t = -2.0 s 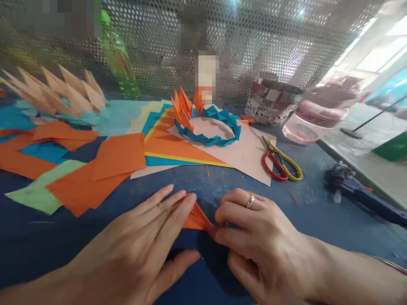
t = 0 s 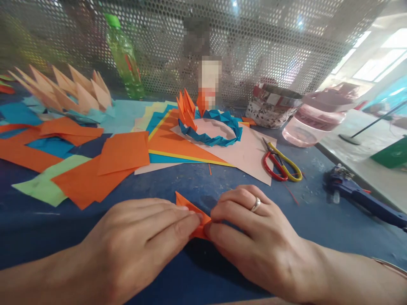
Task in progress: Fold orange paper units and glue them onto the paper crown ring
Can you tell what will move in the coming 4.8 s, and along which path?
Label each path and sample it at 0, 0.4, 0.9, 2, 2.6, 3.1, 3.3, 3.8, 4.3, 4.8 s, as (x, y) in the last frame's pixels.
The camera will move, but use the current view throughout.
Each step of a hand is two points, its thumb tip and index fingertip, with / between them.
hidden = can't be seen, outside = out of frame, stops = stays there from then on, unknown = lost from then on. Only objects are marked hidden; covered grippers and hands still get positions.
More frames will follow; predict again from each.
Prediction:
left hand: (184, 231)/(204, 228) (185, 229)/(197, 231) (191, 220)/(194, 231) (189, 216)/(186, 230) (189, 215)/(186, 230) (186, 216)/(185, 230) (185, 215)/(184, 227) (185, 211)/(193, 216) (173, 244)/(207, 231) (191, 249)/(202, 233)
right hand: (214, 228)/(211, 237) (211, 237)/(220, 243) (210, 241)/(216, 247) (220, 253)/(223, 255) (224, 250)/(224, 251) (217, 255)/(206, 247) (216, 256)/(206, 249) (216, 252)/(209, 251) (216, 257)/(209, 250) (215, 256)/(211, 253)

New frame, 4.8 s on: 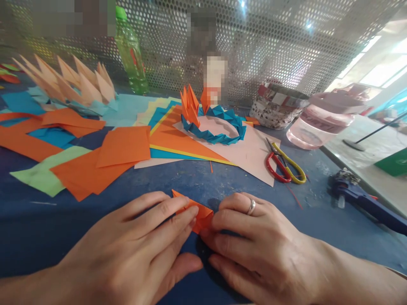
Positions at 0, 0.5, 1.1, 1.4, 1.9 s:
left hand: (189, 247)/(200, 231) (193, 246)/(200, 228) (192, 248)/(192, 241) (192, 246)/(195, 237) (192, 247)/(195, 237)
right hand: (214, 256)/(209, 253) (224, 206)/(208, 203) (223, 208)/(203, 204) (228, 222)/(204, 224) (211, 223)/(203, 227)

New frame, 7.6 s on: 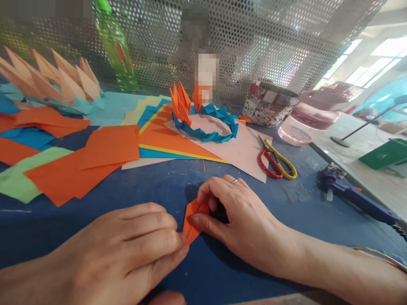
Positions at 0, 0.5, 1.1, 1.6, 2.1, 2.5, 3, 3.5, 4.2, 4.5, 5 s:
folded orange paper unit: (193, 219) (194, 220) (193, 221) (195, 213) (184, 157) (188, 180) (182, 192) (185, 181) (194, 166) (192, 173) (174, 169)
right hand: (192, 219)/(202, 209) (194, 217)/(201, 206) (194, 217)/(198, 196) (192, 218)/(200, 194) (186, 130)/(194, 144) (197, 155)/(210, 171) (182, 176)/(197, 185) (197, 158)/(202, 176) (203, 172)/(196, 163) (200, 158)/(207, 166) (248, 139)/(251, 144)

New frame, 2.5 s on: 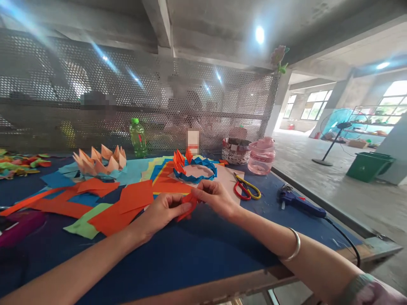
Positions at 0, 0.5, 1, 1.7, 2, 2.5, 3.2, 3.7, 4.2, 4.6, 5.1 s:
folded orange paper unit: (189, 204) (186, 211) (188, 205) (190, 195) (190, 200) (182, 199) (179, 196) (175, 197) (168, 192) (162, 190) (166, 191)
dark blue hot glue gun: (300, 202) (300, 202) (300, 202) (300, 202) (300, 202) (300, 202) (300, 202) (296, 199) (218, 173) (197, 196) (195, 202)
left hand: (196, 203)/(189, 216) (196, 211)/(189, 222) (195, 206)/(186, 216) (190, 205)/(183, 215) (189, 193)/(188, 200) (188, 199)/(185, 200) (185, 200)/(182, 197) (180, 191)/(177, 192) (170, 183)/(171, 187) (166, 180)/(167, 185) (169, 182)/(170, 186)
right hand: (191, 190)/(199, 198) (186, 200)/(194, 208) (191, 191)/(196, 202) (193, 194)/(192, 194) (193, 191)/(198, 196) (221, 178)/(225, 181) (278, 182)/(274, 181) (295, 203)/(297, 203) (214, 183)/(215, 182) (189, 205)/(193, 201) (188, 209)/(193, 208)

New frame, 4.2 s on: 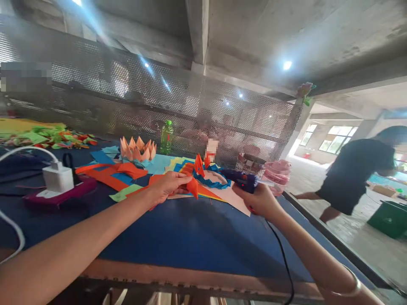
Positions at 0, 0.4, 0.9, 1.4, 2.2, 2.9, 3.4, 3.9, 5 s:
folded orange paper unit: (192, 186) (188, 183) (191, 184) (191, 182) (192, 183) (190, 181) (189, 179) (187, 178) (189, 176)
dark blue hot glue gun: (240, 179) (215, 194) (215, 199) (214, 199) (213, 200) (214, 200) (214, 199) (214, 200) (287, 202)
left hand: (196, 178)/(195, 182) (194, 175)/(191, 180) (196, 177)/(195, 181) (195, 177)/(194, 181) (197, 177)/(195, 183) (195, 175)/(193, 180) (193, 172)/(192, 177) (191, 170)/(191, 176) (189, 168)/(190, 171)
right hand: (235, 186)/(234, 187) (209, 201)/(211, 199) (207, 204)/(211, 205) (207, 204)/(209, 204) (208, 204)/(211, 208) (209, 204)/(211, 208) (209, 203)/(211, 207) (209, 204)/(209, 204) (276, 209)/(283, 204)

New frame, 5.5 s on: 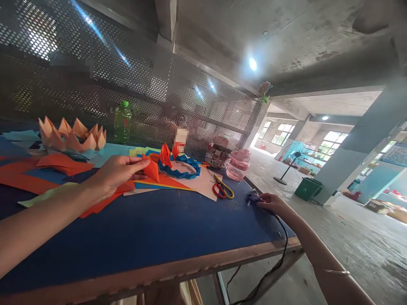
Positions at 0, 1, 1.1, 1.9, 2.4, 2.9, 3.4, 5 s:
folded orange paper unit: (151, 169) (161, 186) (162, 188) (202, 156) (201, 156) (198, 155) (196, 162) (183, 203)
blue and orange paper crown ring: (179, 165) (179, 165) (179, 165) (185, 168) (184, 169) (182, 180) (184, 186) hidden
left hand: (153, 162)/(152, 164) (168, 178)/(167, 185) (171, 181)/(169, 188) (167, 166)/(175, 152) (174, 172)/(178, 172) (172, 187)/(172, 188) (170, 194)/(173, 192) unknown
right hand: (257, 202)/(259, 200) (166, 183)/(159, 185) (168, 189)/(161, 188) (205, 160)/(200, 161) (204, 160)/(200, 161) (201, 160)/(196, 160) (199, 168)/(196, 169) (190, 206)/(186, 205)

